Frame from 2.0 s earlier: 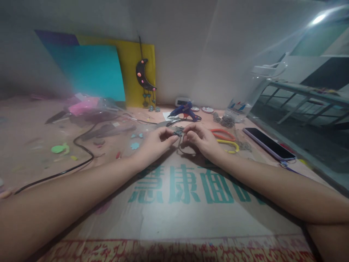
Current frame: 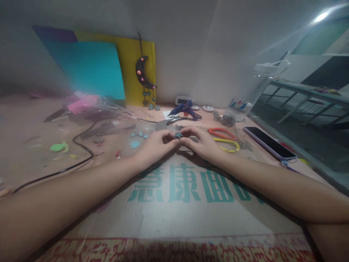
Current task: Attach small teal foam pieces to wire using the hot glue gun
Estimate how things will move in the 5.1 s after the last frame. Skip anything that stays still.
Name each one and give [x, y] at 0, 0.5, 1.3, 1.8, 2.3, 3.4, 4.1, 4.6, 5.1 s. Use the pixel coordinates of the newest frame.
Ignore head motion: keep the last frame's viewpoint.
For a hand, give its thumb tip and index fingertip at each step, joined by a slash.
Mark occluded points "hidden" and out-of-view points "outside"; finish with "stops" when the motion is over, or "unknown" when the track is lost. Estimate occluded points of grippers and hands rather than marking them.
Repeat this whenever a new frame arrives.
left hand: [180, 141]/[177, 143] [178, 137]/[178, 138] [179, 134]/[176, 137] [178, 136]/[177, 136] [175, 131]/[174, 133] [173, 130]/[172, 131] [174, 131]/[174, 132] stops
right hand: [180, 139]/[179, 134] [183, 133]/[183, 138] [181, 137]/[179, 138] [177, 147]/[178, 137] [184, 134]/[181, 139] [186, 131]/[187, 134] [186, 132]/[185, 132] [187, 130]/[183, 135] [178, 142]/[185, 134]

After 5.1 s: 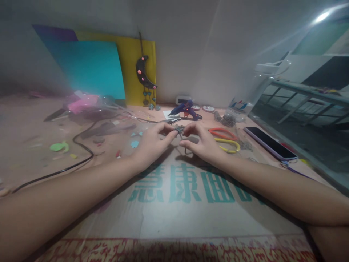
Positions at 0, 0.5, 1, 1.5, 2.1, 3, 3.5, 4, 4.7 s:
small teal foam piece on wire: [179, 130] [181, 131] [179, 130] [180, 130] [181, 132] [182, 136] stops
left hand: [175, 132]/[175, 133] [177, 134]/[176, 135] [175, 132]/[174, 133] [175, 133]/[174, 134] [177, 134]/[176, 136] [180, 137]/[179, 139] [182, 136]/[180, 143] [182, 138]/[181, 142] [181, 136]/[179, 140]
right hand: [178, 142]/[185, 134] [179, 141]/[183, 141] [185, 135]/[184, 129] [185, 134]/[185, 132] [188, 131]/[186, 139] [186, 133]/[189, 140] [184, 136]/[186, 143] [181, 141]/[186, 150] [199, 119]/[199, 129]

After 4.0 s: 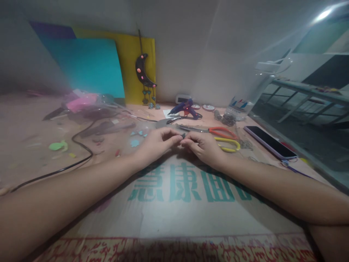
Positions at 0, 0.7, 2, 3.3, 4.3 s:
blue hot glue gun: [184, 107] [184, 107] [199, 102] [211, 137] [210, 137]
right hand: [181, 140]/[185, 149] [199, 118]/[199, 128] [192, 109]/[192, 117] [202, 142]/[210, 135] [200, 142]/[206, 142]

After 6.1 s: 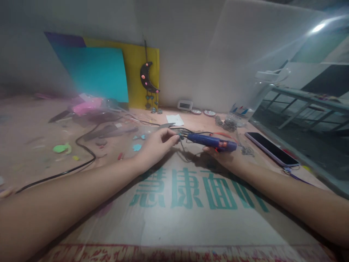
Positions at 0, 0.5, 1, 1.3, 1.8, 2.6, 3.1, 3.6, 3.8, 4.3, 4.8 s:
small teal foam piece on wire: [182, 137] [182, 137] [181, 136] [182, 136] [181, 136] [187, 146] [185, 141] [179, 132] [180, 133] [182, 138] [183, 138]
blue hot glue gun: [212, 143] [212, 142] [212, 142] [214, 141] [211, 142] [207, 108] [189, 113] stops
left hand: [179, 136]/[177, 141] [180, 137]/[177, 141] [179, 136]/[177, 140] [179, 136]/[177, 140] [178, 135]/[175, 139] [185, 147]/[184, 150] [182, 141]/[181, 145] [177, 133]/[175, 135] [177, 133]/[175, 135] [180, 138]/[178, 140] [181, 138]/[179, 141]
right hand: [203, 148]/[210, 147] [203, 147]/[209, 146] [205, 146]/[211, 142] [205, 145]/[209, 144] [203, 145]/[211, 144] [202, 112]/[201, 114] [189, 117]/[190, 118] [191, 124]/[191, 130] [179, 144]/[182, 141] [189, 138]/[188, 139] [186, 143]/[185, 135]

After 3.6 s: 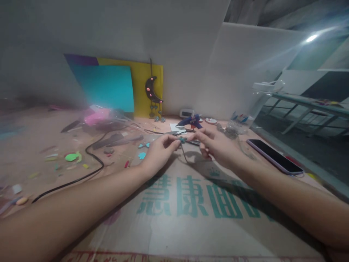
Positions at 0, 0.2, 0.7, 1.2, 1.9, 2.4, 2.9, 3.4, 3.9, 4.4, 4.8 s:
small teal foam piece on wire: [183, 140] [183, 142] [185, 146] [186, 147] [184, 144] [185, 144] [187, 147] [188, 150] [189, 152] stops
left hand: [180, 142]/[179, 144] [181, 142]/[179, 143] [184, 146]/[181, 148] [185, 147]/[183, 150] [181, 144]/[179, 145] [182, 144]/[180, 146] [185, 147]/[183, 149] [186, 150]/[184, 152] stops
right hand: [194, 133]/[194, 139] [183, 153]/[186, 149] [192, 147]/[191, 147] [189, 151]/[188, 143] [186, 152]/[191, 140] [189, 151]/[190, 146] [191, 148]/[191, 149] [192, 146]/[190, 148] [191, 147]/[189, 150] stops

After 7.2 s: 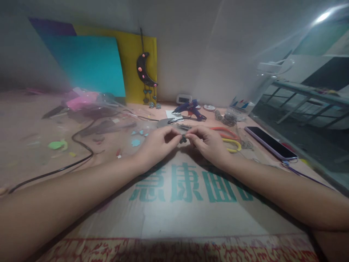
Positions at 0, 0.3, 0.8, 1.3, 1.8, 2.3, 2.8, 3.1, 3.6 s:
small teal foam piece on wire: [183, 138] [184, 137] [181, 132] stops
left hand: [180, 137]/[181, 140] [180, 136]/[181, 140] [178, 131]/[177, 135] stops
right hand: [187, 135]/[187, 138] [186, 136]/[188, 135] [186, 136]/[187, 130] [190, 133]/[188, 139] [187, 135]/[188, 136] [187, 134]/[188, 133] [190, 132]/[188, 138] [187, 135]/[187, 141] [183, 139]/[188, 135]

